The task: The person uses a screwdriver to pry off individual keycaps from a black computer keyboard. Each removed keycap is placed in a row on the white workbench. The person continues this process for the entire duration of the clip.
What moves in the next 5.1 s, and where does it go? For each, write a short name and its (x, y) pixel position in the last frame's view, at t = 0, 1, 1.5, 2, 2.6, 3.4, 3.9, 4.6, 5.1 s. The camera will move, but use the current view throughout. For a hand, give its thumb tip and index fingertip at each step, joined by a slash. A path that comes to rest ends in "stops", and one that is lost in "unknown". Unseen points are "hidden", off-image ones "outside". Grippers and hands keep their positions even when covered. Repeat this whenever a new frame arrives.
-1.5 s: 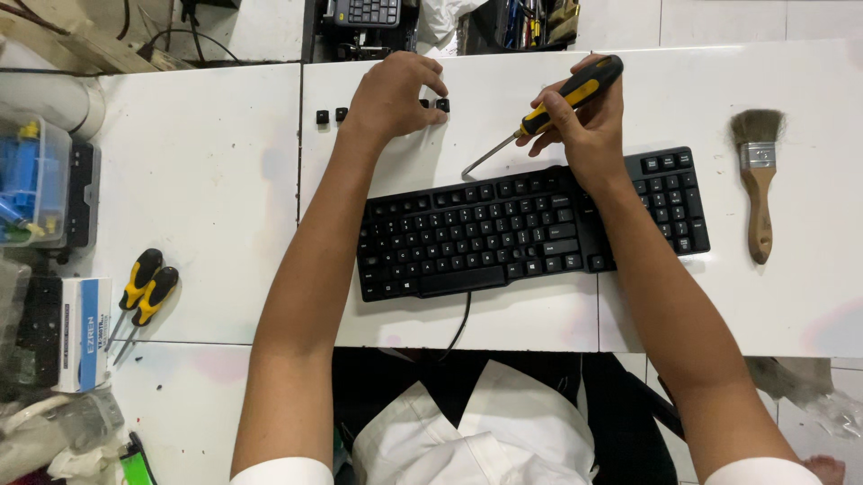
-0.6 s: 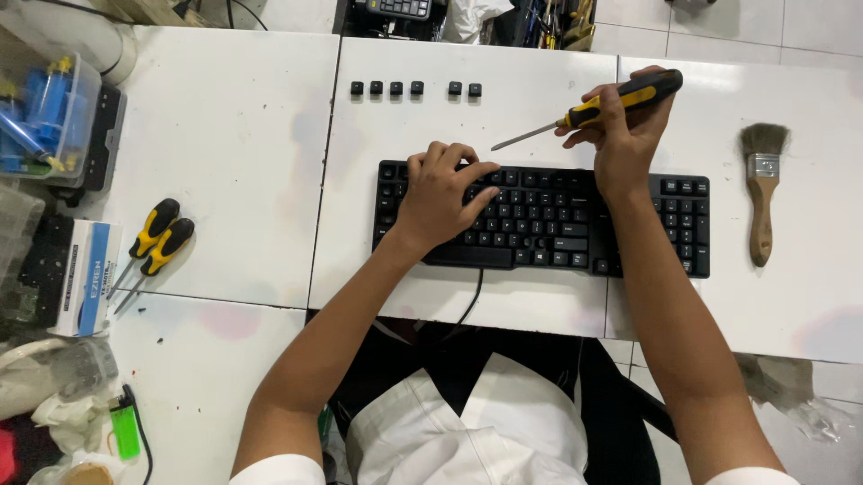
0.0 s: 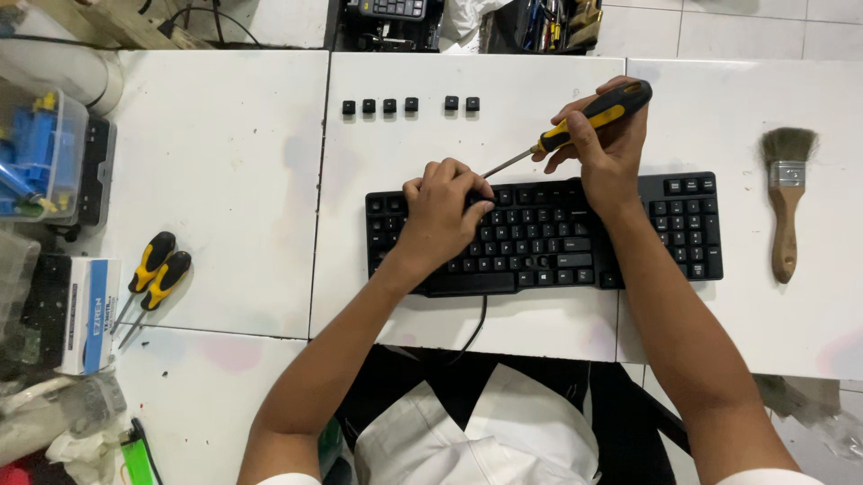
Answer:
large black and yellow screwdriver: (573, 127) (627, 100) (629, 103) (630, 103) (629, 103) (633, 107) (629, 148) (632, 167) (675, 138)
black keycap: (476, 197) (479, 146) (496, 99) stops
black keycap: hidden hidden hidden hidden hidden hidden (509, 203) (494, 171) (492, 165)
left hand: (489, 205)/(490, 201) (472, 161)/(477, 138) (498, 114)/(496, 89) (501, 124)/(495, 89) (494, 111)/(497, 95) (494, 109)/(489, 86) (505, 207)/(501, 193) (488, 170)/(484, 170) (495, 177)/(488, 151)
right hand: (571, 112)/(598, 97) (651, 71)/(670, 71) (651, 75)/(667, 83) (649, 76)/(667, 80) (648, 77)/(666, 80) (658, 78)/(674, 76) (626, 128)/(667, 107) (618, 160)/(663, 133) (688, 122)/(726, 94)

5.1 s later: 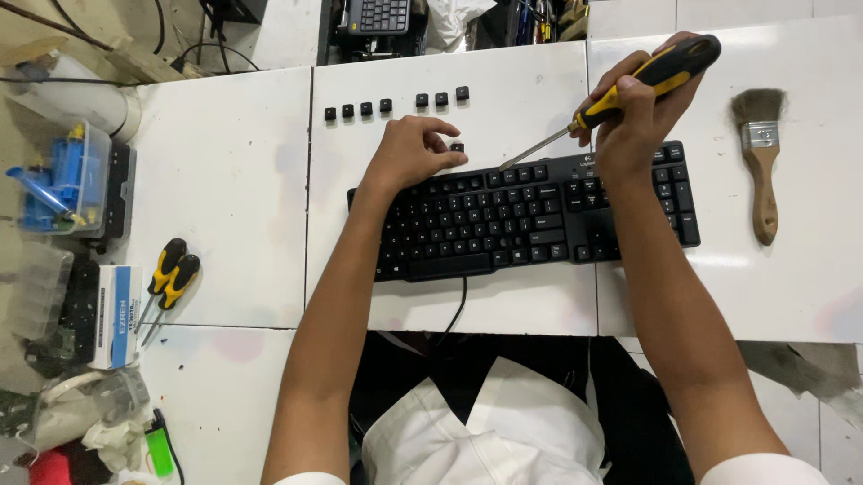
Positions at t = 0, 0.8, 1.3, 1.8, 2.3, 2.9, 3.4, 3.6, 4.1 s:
large black and yellow screwdriver: (614, 100) (623, 98) (615, 100) (615, 99) (614, 99) (598, 105) (540, 147) (546, 137) (599, 105)
black keycap: (457, 148) (486, 88) stops
black keycap: hidden hidden hidden hidden hidden (496, 174) (494, 178) (492, 176) (474, 147)
left hand: (465, 161)/(459, 138) (488, 103)/(487, 80) (484, 103)/(482, 81) (484, 103)/(480, 80) (483, 103)/(482, 80) (501, 188)/(493, 160) (500, 188)/(491, 175) (501, 185)/(494, 181) (476, 140)/(472, 137)
right hand: (623, 83)/(653, 52) (632, 74)/(660, 53) (622, 78)/(654, 57) (622, 77)/(653, 55) (620, 79)/(651, 56) (591, 88)/(629, 64) (511, 149)/(546, 118) (520, 141)/(552, 109) (592, 88)/(632, 67)

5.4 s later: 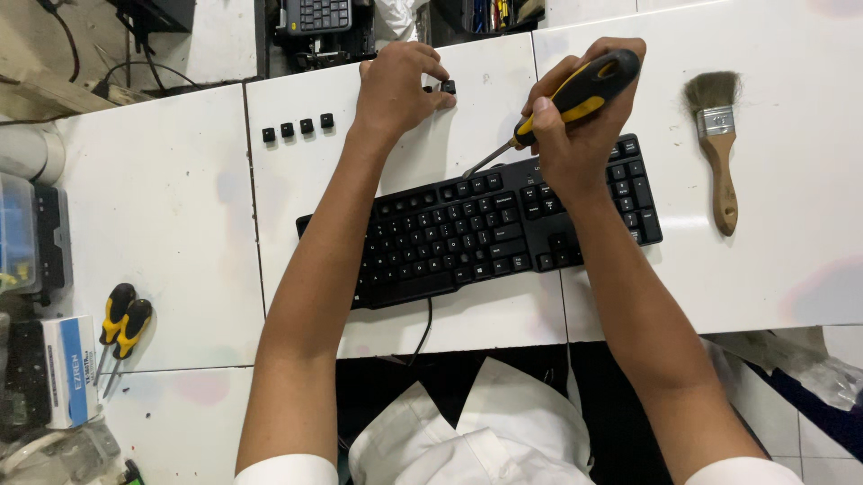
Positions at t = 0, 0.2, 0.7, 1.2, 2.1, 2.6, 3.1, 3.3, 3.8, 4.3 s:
large black and yellow screwdriver: (553, 113) (552, 113) (547, 115) (483, 171) (509, 154) (563, 114) (571, 108) (585, 98) (596, 99) (598, 99)
black keycap: hidden hidden hidden (457, 191) (461, 184) (457, 147) (460, 140) (483, 88) (481, 79) (481, 77)
left hand: (453, 104)/(448, 83) (453, 105)/(448, 83) (455, 106)/(446, 70) (463, 197)/(461, 185) (464, 186)/(458, 178) (460, 144)/(458, 152) (460, 150)/(460, 138) (489, 101)/(484, 77) (485, 91)/(480, 73) (486, 94)/(477, 70)
right hand: (538, 93)/(581, 71) (538, 95)/(581, 72) (531, 105)/(569, 74) (444, 172)/(475, 148) (471, 152)/(502, 116) (548, 90)/(596, 68) (559, 80)/(603, 55) (572, 71)/(619, 50) (584, 70)/(629, 52) (585, 72)/(632, 54)

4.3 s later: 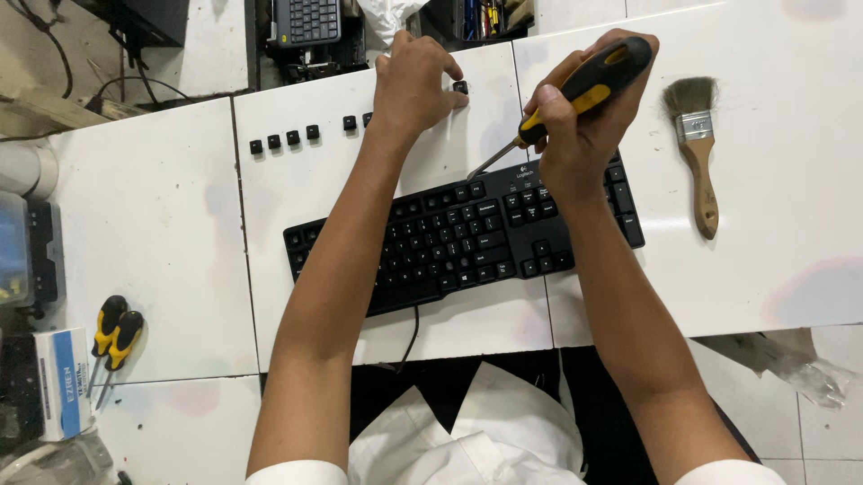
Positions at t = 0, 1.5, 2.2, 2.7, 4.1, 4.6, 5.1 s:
large black and yellow screwdriver: (558, 110) (518, 183) (554, 191) (505, 256) (580, 206) stops
black keycap: hidden hidden hidden hidden (468, 191) (458, 173) (485, 91)
left hand: (466, 103)/(457, 80) (455, 200)/(452, 191) (462, 201)/(460, 189) (466, 199)/(459, 195) (464, 194)/(470, 156) (449, 174)/(443, 112) (435, 177)/(435, 158)
right hand: (544, 84)/(587, 67) (476, 191)/(503, 175) (535, 201)/(563, 184) (473, 281)/(485, 267) (473, 215)/(467, 183) (456, 186)/(451, 172) (484, 101)/(486, 89)

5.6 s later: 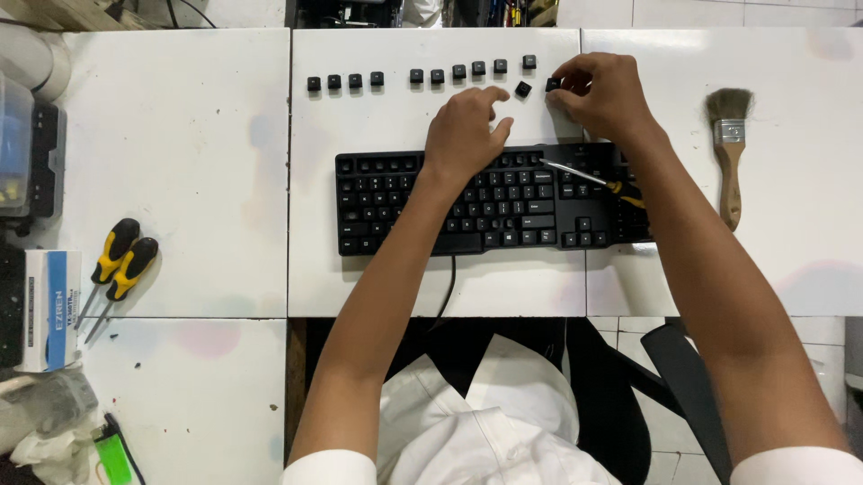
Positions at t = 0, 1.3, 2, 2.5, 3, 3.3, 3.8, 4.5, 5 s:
black keycap: (553, 85) (553, 60) stops
black keycap: (523, 90) (528, 97) (538, 97) (549, 99) (571, 62) (571, 57) stops
left hand: (508, 121)/(506, 98) (529, 107)/(523, 92) (530, 90)/(523, 116) (543, 105)/(536, 109) (543, 121)/(535, 123) (546, 125)/(536, 124) (547, 125)/(537, 124) (549, 130)/(536, 123) (538, 97)/(529, 108)
right hand: (551, 95)/(555, 81) (552, 88)/(548, 58) (535, 110)/(531, 92) (549, 113)/(548, 95) (567, 76)/(574, 56) (567, 72)/(571, 56) (568, 49)/(570, 48) (571, 61)/(569, 48) (588, 111)/(605, 107)

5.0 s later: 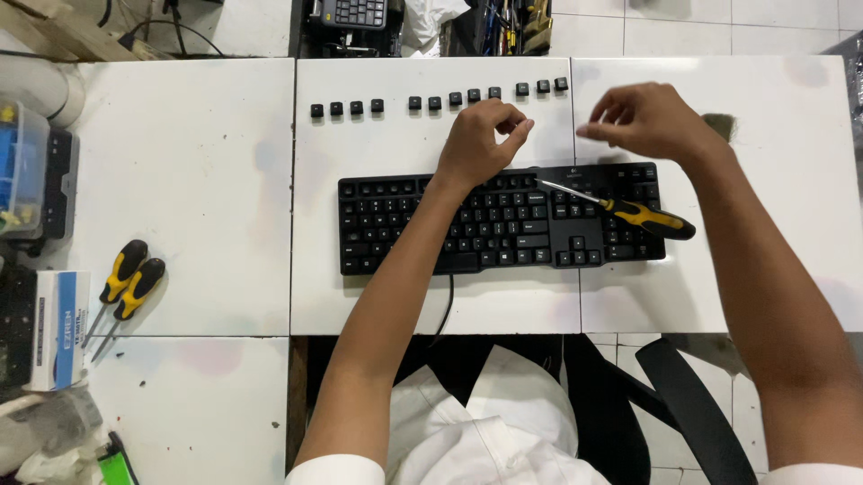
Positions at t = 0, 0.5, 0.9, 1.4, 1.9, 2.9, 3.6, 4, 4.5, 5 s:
large black and yellow screwdriver: (620, 209) (615, 211) (533, 160) (406, 164) (445, 106) (366, 171) (353, 207) (330, 240) (407, 178) (424, 155)
black keycap: hidden hidden hidden hidden hidden (353, 217) (352, 219) (348, 223) (318, 182) (318, 182)
left hand: (531, 124)/(522, 133) (355, 186)/(355, 176) (332, 217)/(343, 202) (358, 221)/(359, 205) (363, 222)/(360, 211) (357, 227)/(349, 205) (355, 228)/(352, 207) (351, 228)/(347, 221) (324, 180)/(329, 180) (320, 172)/(316, 176)
right hand: (579, 137)/(595, 132) (619, 231)/(624, 216) (510, 178)/(512, 166) (426, 190)/(414, 153) (439, 121)/(459, 55) (370, 190)/(355, 144) (344, 228)/(351, 191) (349, 281)/(333, 282) (411, 200)/(400, 156) (435, 185)/(424, 126)

